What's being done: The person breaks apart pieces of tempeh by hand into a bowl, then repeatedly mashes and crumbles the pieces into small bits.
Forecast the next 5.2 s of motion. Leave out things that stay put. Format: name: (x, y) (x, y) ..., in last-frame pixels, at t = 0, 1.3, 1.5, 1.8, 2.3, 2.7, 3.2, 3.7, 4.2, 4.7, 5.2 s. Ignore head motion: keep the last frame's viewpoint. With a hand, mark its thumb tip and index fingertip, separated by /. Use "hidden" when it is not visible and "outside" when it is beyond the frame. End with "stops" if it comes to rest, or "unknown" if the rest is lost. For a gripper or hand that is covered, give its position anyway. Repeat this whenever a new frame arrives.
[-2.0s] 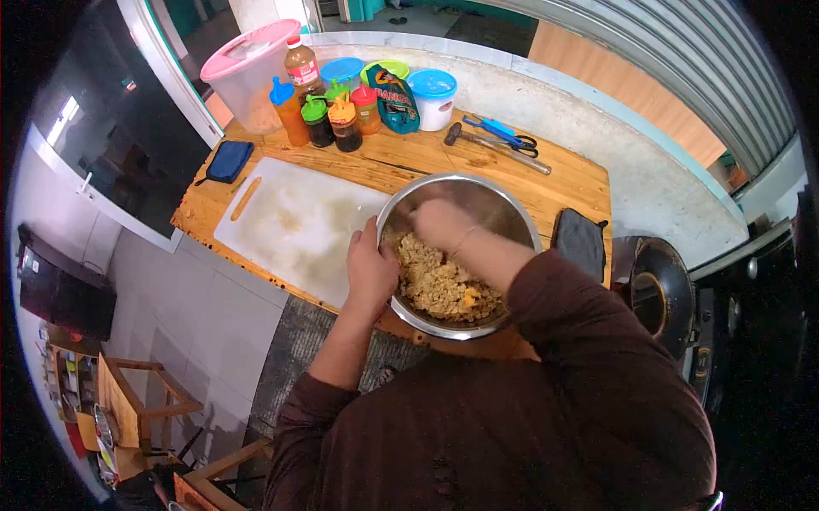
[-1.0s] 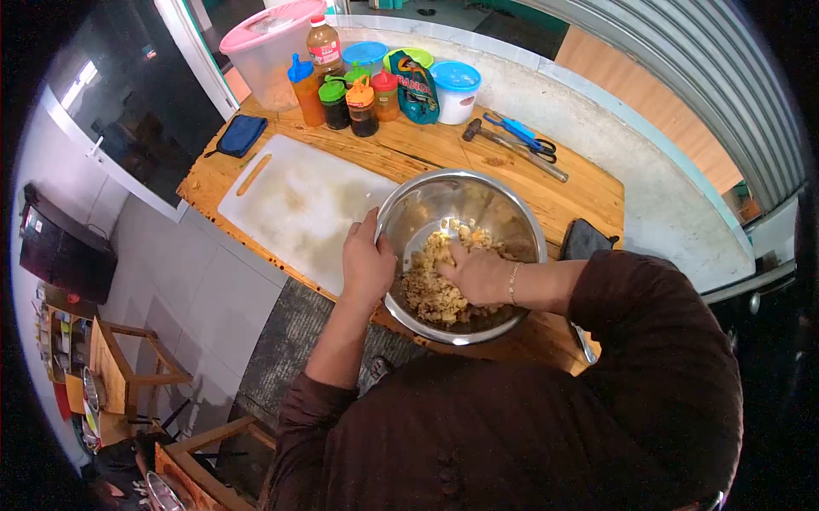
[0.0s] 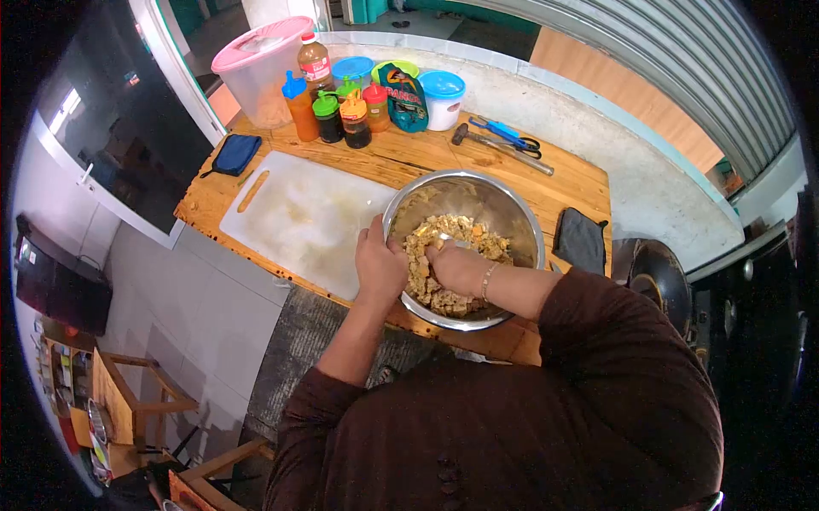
stainless steel mixing bowl: (463, 249) (464, 249) (463, 249) (463, 249) (464, 248) (464, 249) (464, 249) (460, 246) (459, 246) (452, 237) (456, 240)
left hand: (389, 242)/(386, 214) (388, 240)/(384, 214) (389, 239)/(384, 213) (389, 239)/(384, 214) (389, 238)/(382, 213) (388, 240)/(382, 214) (391, 239)/(387, 212) (390, 236)/(383, 212) (388, 232)/(385, 214) (408, 273)/(398, 267) (397, 201)/(391, 183)
right hand: (440, 266)/(436, 258) (456, 261)/(461, 259) (457, 257)/(465, 257) (464, 245)/(482, 244) (460, 252)/(469, 263) (469, 256)/(471, 255) (448, 232)/(463, 217) (410, 264)/(410, 254) (415, 247)/(421, 247) (469, 257)/(454, 247) (486, 239)/(493, 239)

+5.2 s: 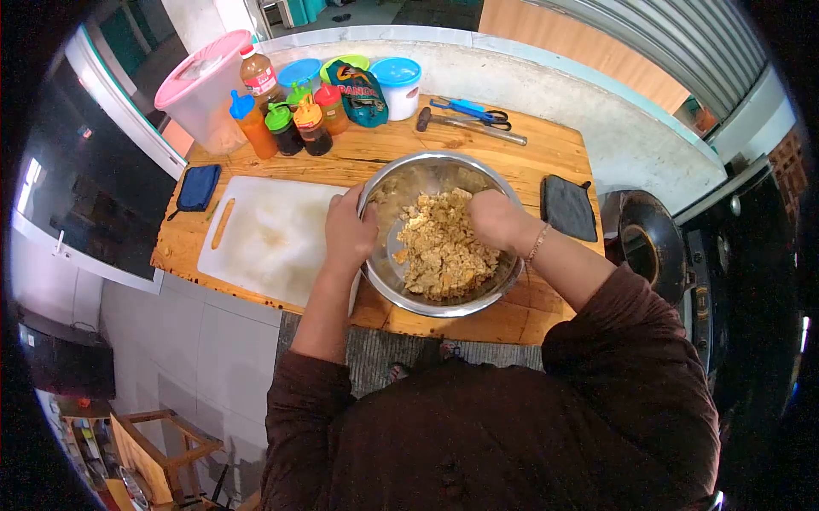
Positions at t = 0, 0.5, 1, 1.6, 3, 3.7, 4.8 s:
crumbled tempeh: (448, 247) (456, 243) (443, 258) (446, 265) (440, 257) (435, 248) (432, 261)
left hand: (372, 206)/(362, 187) (364, 229)/(355, 205) (366, 248)/(351, 225) (361, 262)/(342, 240) (361, 268)/(338, 248) (361, 270)/(337, 250) (355, 234)/(348, 216)
right hand: (472, 227)/(479, 225) (381, 267)/(380, 258) (397, 252)/(405, 249) (439, 235)/(441, 237) (458, 227)/(468, 221) (404, 279)/(389, 269) (443, 250)/(441, 240)

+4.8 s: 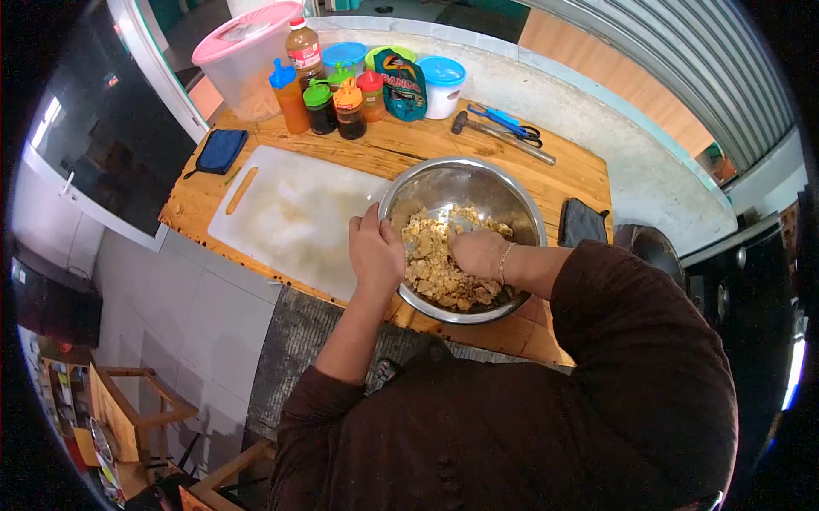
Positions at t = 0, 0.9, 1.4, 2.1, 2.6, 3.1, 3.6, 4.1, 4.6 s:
crumbled tempeh: (449, 262) (453, 266) (455, 245) (451, 239) (447, 253) (446, 246) (447, 246) (454, 253) (452, 264)
right hand: (462, 253)/(461, 243) (431, 206)/(452, 197) (433, 278)/(428, 267) (445, 272)/(443, 264) (423, 237)/(430, 237) (482, 283)/(464, 252) (426, 265)/(432, 258) (450, 226)/(439, 210) (449, 245)/(456, 242)

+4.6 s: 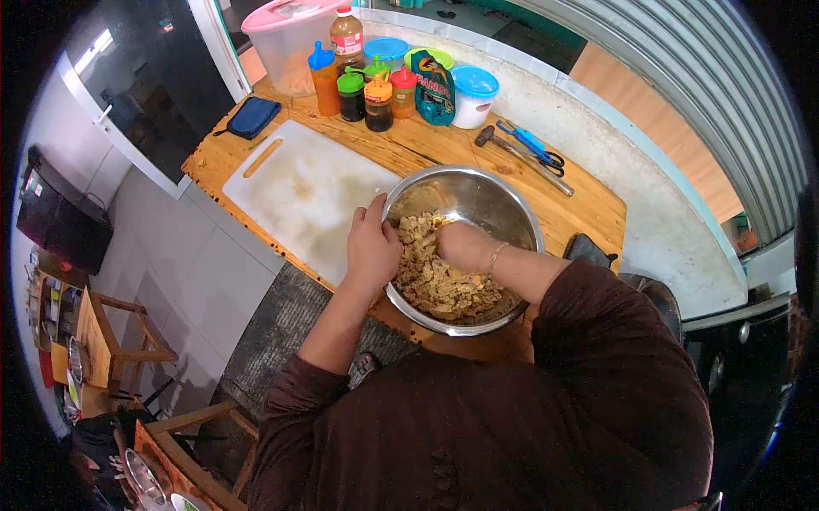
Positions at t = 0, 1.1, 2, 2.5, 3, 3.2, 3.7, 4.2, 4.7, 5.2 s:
crumbled tempeh: (443, 272) (441, 260) (454, 286) (459, 284) (452, 277) (450, 275) (452, 272) (451, 276) (448, 279) (441, 280)
left hand: (383, 226)/(382, 194) (407, 216)/(404, 187) (427, 243)/(429, 237) (447, 255)/(446, 226) (432, 240)/(429, 218) (424, 245)/(425, 223) (424, 246)/(422, 227) (431, 225)/(433, 214) (440, 235)/(442, 231) (444, 237)/(445, 239)
right hand: (444, 253)/(452, 251) (455, 301)/(447, 277) (442, 277)/(443, 274) (454, 230)/(432, 223) (469, 265)/(471, 263) (461, 258)/(461, 253) (472, 245)/(474, 247) (450, 241)/(440, 214) (449, 256)/(445, 229) (450, 256)/(448, 243)

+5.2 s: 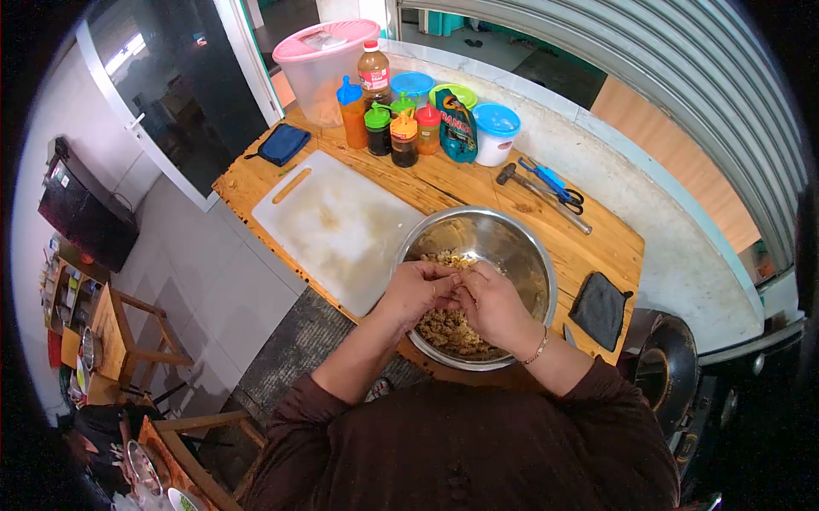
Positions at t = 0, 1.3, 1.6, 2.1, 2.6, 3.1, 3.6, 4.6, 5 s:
crumbled tempeh: (453, 317) (469, 313) (469, 311) (469, 314) (468, 309) (468, 310) (464, 317) (466, 323) (470, 324)
left hand: (458, 276)/(460, 278) (456, 278)/(453, 275) (450, 278)/(455, 267) (453, 282)/(461, 275) (443, 279)/(451, 272) (438, 291)/(440, 289) (436, 278)/(429, 277) (453, 294)/(461, 270) (465, 306)/(473, 274)
right hand: (463, 294)/(461, 283) (467, 277)/(463, 278) (478, 277)/(463, 276) (476, 280)/(467, 281) (489, 276)/(471, 270) (478, 281)/(477, 280) (432, 282)/(437, 266) (467, 301)/(462, 291) (475, 301)/(460, 292)

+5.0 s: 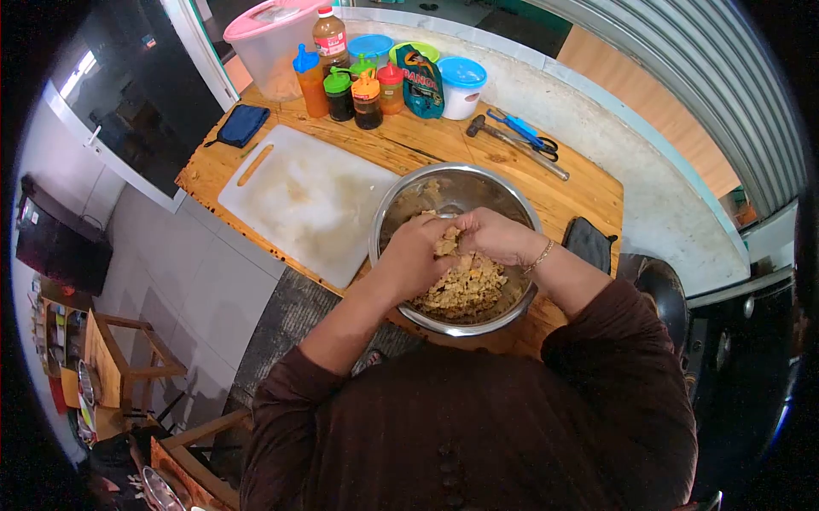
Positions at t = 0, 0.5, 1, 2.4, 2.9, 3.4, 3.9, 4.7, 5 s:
left hand: (452, 262)/(456, 227) (435, 247)/(436, 228) (447, 247)/(448, 232) (446, 240)/(446, 227) (453, 247)/(453, 235) (455, 245)/(452, 237) (450, 243)/(448, 235) (428, 263)/(438, 251) (426, 258)/(432, 252)
right hand: (461, 255)/(445, 247) (467, 251)/(453, 246) (456, 245)/(445, 245) (461, 235)/(454, 244) (464, 244)/(461, 250) (468, 245)/(456, 252) (459, 242)/(458, 246) (455, 283)/(440, 253) (463, 244)/(464, 240)

